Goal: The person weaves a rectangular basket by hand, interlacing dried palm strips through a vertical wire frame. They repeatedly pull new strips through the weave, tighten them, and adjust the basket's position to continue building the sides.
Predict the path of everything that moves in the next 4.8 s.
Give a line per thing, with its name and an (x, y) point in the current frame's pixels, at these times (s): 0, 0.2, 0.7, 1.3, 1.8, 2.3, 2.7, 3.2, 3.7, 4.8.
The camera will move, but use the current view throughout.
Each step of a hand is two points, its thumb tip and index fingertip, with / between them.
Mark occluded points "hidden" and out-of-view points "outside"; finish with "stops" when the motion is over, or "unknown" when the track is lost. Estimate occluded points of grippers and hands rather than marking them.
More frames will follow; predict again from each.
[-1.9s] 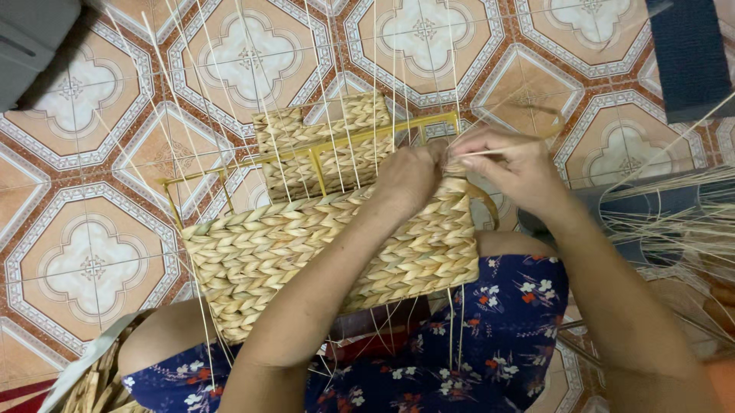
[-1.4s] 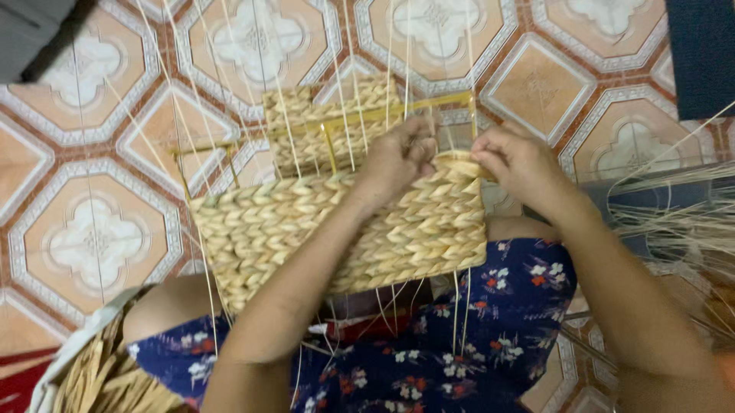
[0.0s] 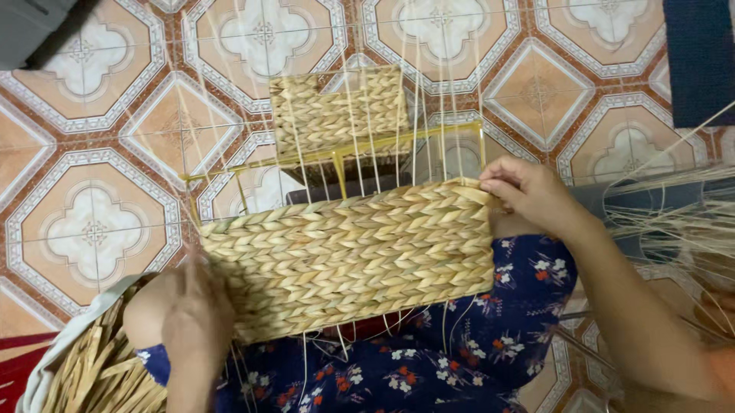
dried palm strip: (473, 187) (478, 184) (487, 192) (498, 185) (503, 189) (504, 190) (511, 187) (531, 182) (531, 182) (514, 187)
long dried palm strip: hidden hidden (532, 173) (590, 57) (594, 55) (557, 38) (416, 97) (547, 149) (610, 123) (635, 92)
left hand: (221, 272)/(190, 246) (303, 237)/(305, 217) (456, 163)/(444, 146) (473, 167)/(466, 166) (472, 169)/(465, 166) (467, 162)/(460, 149) (463, 150)/(467, 152) (459, 153)/(459, 143) (505, 169)/(499, 155) (485, 172)/(487, 159)
right hand: (487, 184)/(486, 181) (494, 176)/(494, 167) (504, 212)/(499, 202) (503, 159)/(497, 153) (482, 173)/(479, 179) (480, 154)/(469, 146) (501, 148)/(495, 144) (557, 125)/(548, 131) outside (485, 193)/(471, 190)

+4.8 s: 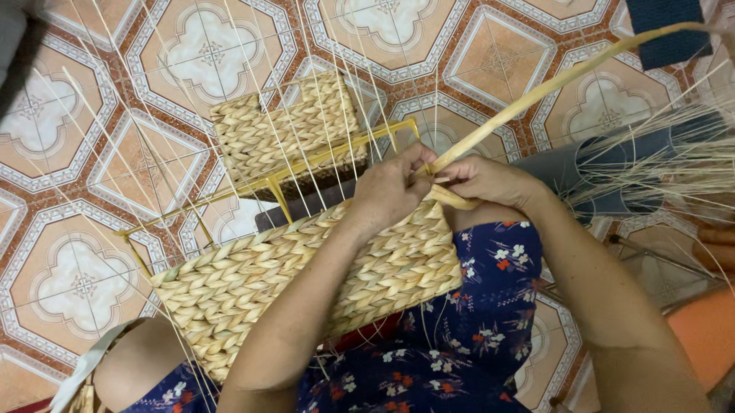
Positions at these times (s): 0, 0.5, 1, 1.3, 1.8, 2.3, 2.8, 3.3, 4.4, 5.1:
dried palm strip: (454, 198) (456, 198) (437, 214) (435, 211) (442, 197) (444, 196) (441, 199) (433, 187) (386, 131) (405, 162)
long dried palm strip: (563, 78) (557, 109) (559, 111) (560, 110) (554, 107) (540, 98) (551, 101) (443, 46) (442, 44) (475, 60)
left hand: (430, 180)/(431, 166) (427, 203)/(439, 175) (409, 209)/(427, 202) (404, 208)/(422, 201) (426, 179)/(433, 162) (416, 170)/(423, 162) (436, 173)/(429, 156) (427, 163)/(423, 154) (411, 161)/(403, 148) (407, 169)/(395, 157)
right hand: (444, 195)/(430, 193) (440, 196)/(429, 198) (444, 203)/(434, 201) (445, 200)/(440, 195) (446, 190)/(434, 188) (452, 170)/(443, 171) (458, 150)/(465, 140) (433, 195)/(431, 177) (434, 173)/(426, 138) (425, 177)/(420, 142)

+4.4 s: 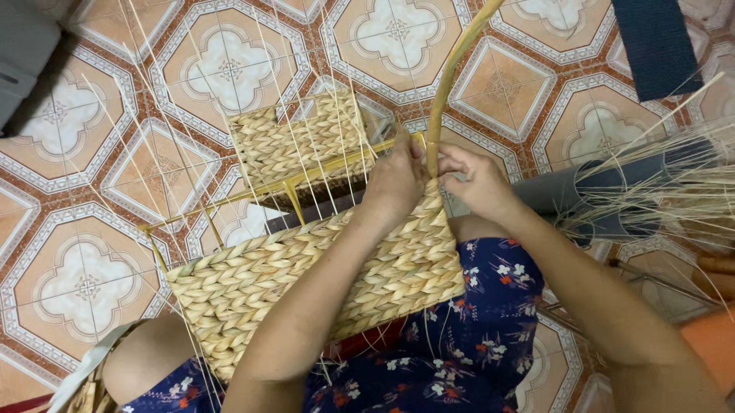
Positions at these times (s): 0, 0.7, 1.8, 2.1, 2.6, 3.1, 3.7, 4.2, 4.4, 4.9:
dried palm strip: (402, 132) (418, 158) (382, 287) (408, 303) (415, 311) (418, 309) (310, 284) (249, 128) (262, 200) (245, 210)
long dried palm strip: (454, 57) (484, 73) (255, 172) (272, 124) (261, 283) (177, 402) (347, 236) (366, 222) (374, 217) (370, 205)
left hand: (421, 165)/(414, 153) (418, 172)/(406, 161) (368, 283)/(380, 277) (405, 176)/(413, 156) (391, 192)/(364, 151) (411, 225)/(406, 204) (386, 181)/(404, 174) (379, 202)/(369, 170) (351, 209)/(343, 205) (361, 222)/(367, 198)
right hand: (443, 178)/(435, 146) (434, 182)/(429, 149) (412, 172)/(412, 164) (425, 164)/(421, 156) (415, 178)/(411, 174) (423, 154)/(420, 146) (404, 173)/(403, 170) (400, 177)/(393, 171) stops

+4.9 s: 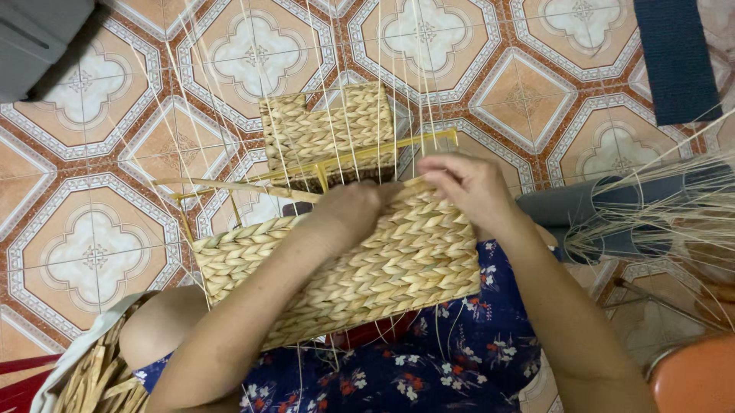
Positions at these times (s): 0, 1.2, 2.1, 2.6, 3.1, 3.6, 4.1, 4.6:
dried palm strip: (276, 190) (285, 191) (381, 203) (368, 226) (359, 232) (375, 183) (330, 80) (250, 269)
long dried palm strip: (396, 197) (310, 166) (267, 195) (345, 226) (336, 218) (278, 264) (208, 320) (376, 228)
left hand: (387, 213)/(394, 191) (411, 185)/(400, 176) (364, 168)/(361, 136) (328, 251)/(319, 246) (296, 253)/(286, 210) (356, 189)/(350, 176) (399, 169)/(400, 174) (348, 215)/(346, 184)
right hand: (428, 176)/(424, 165) (420, 173)/(422, 167) (410, 179)/(403, 176) (411, 176)/(414, 172) (409, 173)/(407, 159) (399, 193)/(397, 181) (412, 174)/(414, 168) (403, 185)/(401, 177)

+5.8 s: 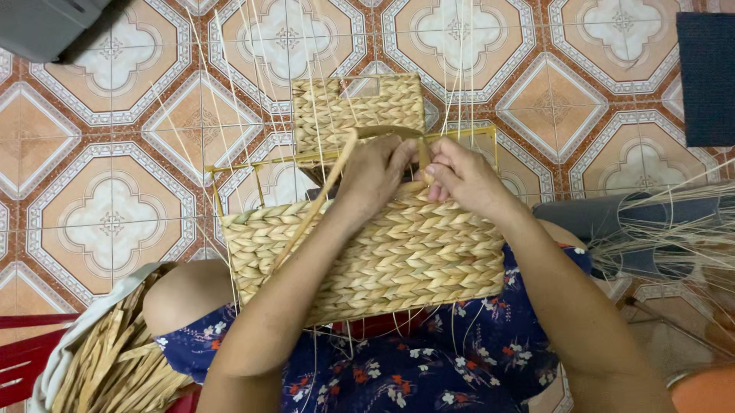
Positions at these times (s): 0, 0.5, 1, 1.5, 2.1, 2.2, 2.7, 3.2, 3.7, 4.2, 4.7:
dried palm strip: (409, 188) (387, 213) (308, 328) (309, 168) (445, 282) (275, 214) (259, 239) (249, 241) (231, 322) (347, 220) (208, 150)
long dried palm strip: (348, 146) (239, 176) (315, 316) (329, 313) (349, 309) (355, 288) (307, 341) (306, 144) (373, 151) (321, 202) (207, 241)
left hand: (408, 144)/(406, 162) (353, 200)/(343, 179) (381, 218)/(387, 185) (399, 200)/(381, 198) (401, 200)/(395, 183) (368, 196)/(365, 177) (370, 218)/(378, 184) (373, 195)/(359, 191) (386, 190)/(386, 187) (304, 206)/(301, 190) (338, 193)/(322, 177)
right hand: (427, 166)/(427, 162) (409, 188)/(403, 184) (419, 158)/(414, 155) (392, 177)/(400, 169) (399, 178)/(393, 179) (397, 186)/(391, 185) (407, 161)/(402, 158) (380, 175)/(385, 172) (381, 180)/(375, 176) (375, 176)/(375, 172) (361, 190)/(360, 180)

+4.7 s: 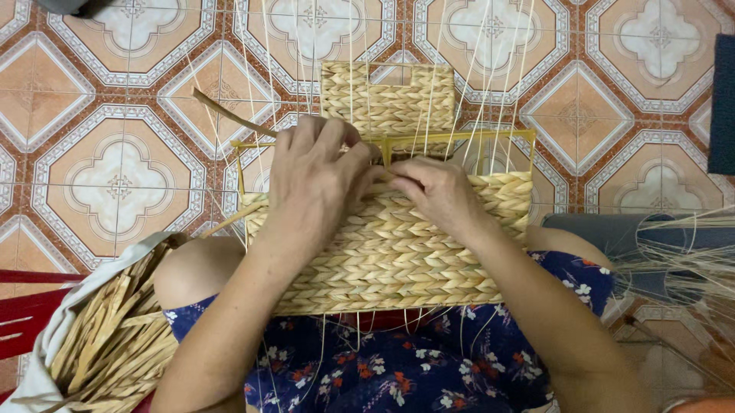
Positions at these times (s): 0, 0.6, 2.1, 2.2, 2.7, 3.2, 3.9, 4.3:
dried palm strip: (247, 123) (391, 103) (333, 199) (324, 198) (327, 203) (324, 203) (301, 202) (255, 200)
long dried palm strip: (238, 215) (351, 273) (367, 263) (367, 263) (367, 263) (367, 263) (367, 263) (368, 199)
left hand: (376, 181)/(362, 163) (381, 175)/(381, 179) (292, 205)/(300, 192) (272, 205)/(275, 188) (261, 222)/(266, 215) (253, 220)/(262, 215) (359, 270)/(332, 206) (354, 210)/(357, 190)
right hand: (391, 181)/(391, 171) (402, 174)/(402, 160) (529, 187)/(538, 163) (527, 191)/(536, 166) (529, 198)/(539, 173) (484, 197)/(484, 176) (429, 184)/(424, 162) (406, 184)/(402, 166)

